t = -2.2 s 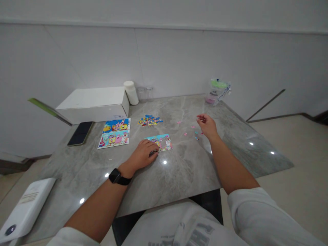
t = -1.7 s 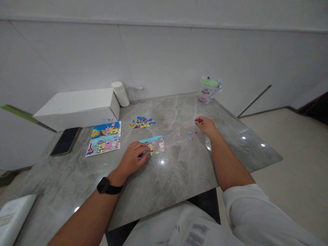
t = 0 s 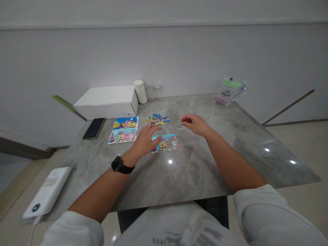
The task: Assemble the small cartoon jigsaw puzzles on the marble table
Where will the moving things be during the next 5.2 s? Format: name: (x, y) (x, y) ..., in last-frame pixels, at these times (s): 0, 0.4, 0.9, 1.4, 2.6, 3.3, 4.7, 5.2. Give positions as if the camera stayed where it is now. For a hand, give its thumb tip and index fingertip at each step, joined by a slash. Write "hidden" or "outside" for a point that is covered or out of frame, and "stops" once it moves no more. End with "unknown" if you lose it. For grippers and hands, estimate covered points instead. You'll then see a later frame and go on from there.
light blue puzzle piece: (182, 124) (172, 131) (170, 135) (170, 136) (171, 136) (171, 136) hidden hidden
left hand: (161, 136)/(162, 130) (161, 145)/(162, 139) (164, 148)/(166, 141) (168, 150)/(170, 142) (170, 148)/(170, 141) (170, 148)/(171, 141) (158, 138)/(158, 135) (153, 134)/(154, 134)
right hand: (182, 124)/(181, 123) (173, 132)/(172, 133) (172, 137)/(170, 137) (171, 137)/(170, 138) (173, 137)/(172, 137) (172, 136)/(170, 135) (209, 123)/(205, 119) (209, 126)/(206, 125)

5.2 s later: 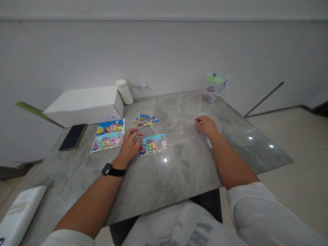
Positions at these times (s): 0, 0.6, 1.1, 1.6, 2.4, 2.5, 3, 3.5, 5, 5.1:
pink and blue puzzle piece: (190, 125) (190, 126) (181, 128) (157, 130) (153, 136) (152, 137) (150, 138) (151, 138) (160, 132) (160, 132)
left hand: (141, 137)/(142, 136) (142, 137)/(143, 136) (143, 137)/(144, 136) (144, 139)/(146, 137) (152, 140)/(151, 139) (152, 140)/(152, 140) (151, 138)/(151, 140) (150, 139)/(150, 140) (143, 137)/(145, 135) (143, 137)/(145, 135)
right hand: (197, 122)/(195, 121) (191, 128)/(191, 127) (182, 128)/(182, 128) (157, 130)/(159, 129) (156, 135)/(155, 134) (155, 136)/(154, 136) (153, 137)/(154, 139) (154, 138)/(156, 140) (161, 131)/(161, 130) (161, 131)/(161, 130)

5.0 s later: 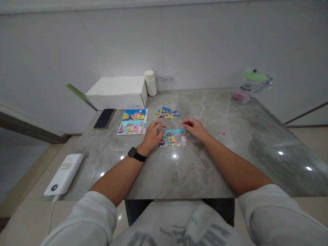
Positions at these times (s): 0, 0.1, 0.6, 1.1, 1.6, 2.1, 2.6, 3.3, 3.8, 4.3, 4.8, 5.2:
pink and blue puzzle piece: (182, 126) (182, 126) (182, 126) (181, 126) (182, 126) (183, 126) (185, 126) (183, 130) (182, 133) stops
left hand: (164, 129)/(166, 128) (164, 129)/(166, 128) (164, 130)/(167, 129) (165, 132)/(168, 130) (167, 133)/(170, 131) (167, 134)/(170, 131) (168, 134)/(170, 132) (172, 141)/(175, 140) (172, 143)/(175, 141) (173, 143)/(176, 141) (177, 146)/(180, 140) (179, 147)/(182, 140)
right hand: (182, 126)/(182, 125) (182, 126)/(182, 125) (182, 126)/(181, 126) (182, 127)/(182, 126) (182, 126)/(181, 124) (182, 126)/(184, 125) (183, 127)/(184, 125) (183, 131)/(183, 130) (181, 134)/(181, 133) (181, 137)/(179, 136) (182, 133)/(180, 133) (183, 134)/(182, 134)

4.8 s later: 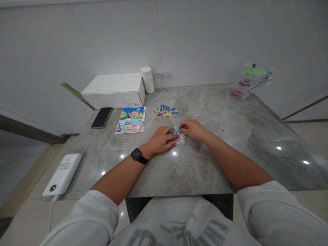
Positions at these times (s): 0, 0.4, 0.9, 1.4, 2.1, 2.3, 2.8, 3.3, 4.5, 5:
teal and white patterned puzzle piece: (216, 135) (216, 135) (216, 135) (216, 135) (216, 135) (216, 135) (216, 135) (216, 136) (185, 124) (182, 130)
left hand: (176, 143)/(179, 138) (178, 144)/(180, 138) (178, 145)/(181, 138) (178, 145)/(180, 138) (173, 138)/(175, 134) (172, 136)/(173, 134) (171, 135)/(172, 133) (171, 135)/(173, 133) (176, 143)/(179, 137) (178, 148)/(182, 141)
right hand: (181, 130)/(179, 131) (182, 132)/(180, 132) (180, 132)/(179, 133) (181, 127)/(179, 128) (217, 112)/(217, 113) (223, 114)/(222, 115) (221, 130)/(218, 130) (217, 138)/(215, 136) (184, 124)/(185, 123) (182, 130)/(181, 130)

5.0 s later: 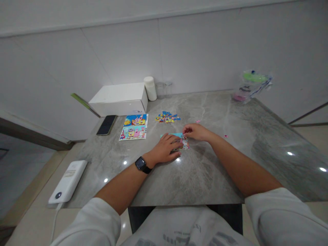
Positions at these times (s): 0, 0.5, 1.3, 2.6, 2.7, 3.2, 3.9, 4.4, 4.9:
magenta and dark red puzzle piece: (225, 136) (225, 136) (225, 136) (225, 136) (225, 136) (225, 136) (215, 132) (181, 128) (178, 137)
left hand: (181, 154)/(184, 147) (182, 158)/(186, 150) (182, 158)/(186, 150) (181, 157)/(185, 149) (181, 157)/(185, 149) (175, 143)/(177, 139) (171, 139)/(173, 134) (171, 141)/(173, 139) (173, 144)/(174, 144)
right hand: (184, 136)/(183, 136) (184, 136)/(183, 136) (184, 136)/(183, 136) (207, 119)/(207, 120) (213, 122)/(212, 123) (227, 130)/(226, 131) (215, 132)/(217, 132) (181, 129)/(182, 128) (180, 139)/(178, 139)

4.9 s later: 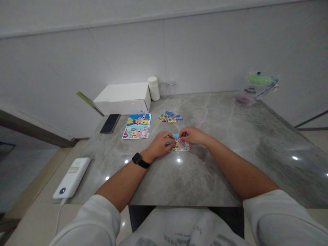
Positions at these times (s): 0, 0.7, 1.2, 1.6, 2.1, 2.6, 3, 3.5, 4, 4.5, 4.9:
pale pink puzzle piece: (201, 122) (201, 122) (201, 122) (201, 122) (201, 122) (201, 122) (201, 122) (201, 122) (201, 123) (199, 126) (189, 127)
left hand: (175, 144)/(176, 144) (176, 147)/(178, 145) (177, 147)/(180, 144) (178, 147)/(181, 143) (179, 148)/(181, 143) (179, 148)/(181, 143) (177, 147)/(181, 143) (173, 139)/(175, 136) stops
right hand: (182, 139)/(180, 139) (181, 140)/(180, 141) (183, 139)/(182, 139) (183, 140)/(182, 140) (184, 136)/(182, 136) (182, 139)/(182, 139) (201, 123)/(200, 123) (218, 121)/(216, 120) (202, 122)/(202, 121) (200, 126)/(201, 126) (188, 127)/(189, 127)

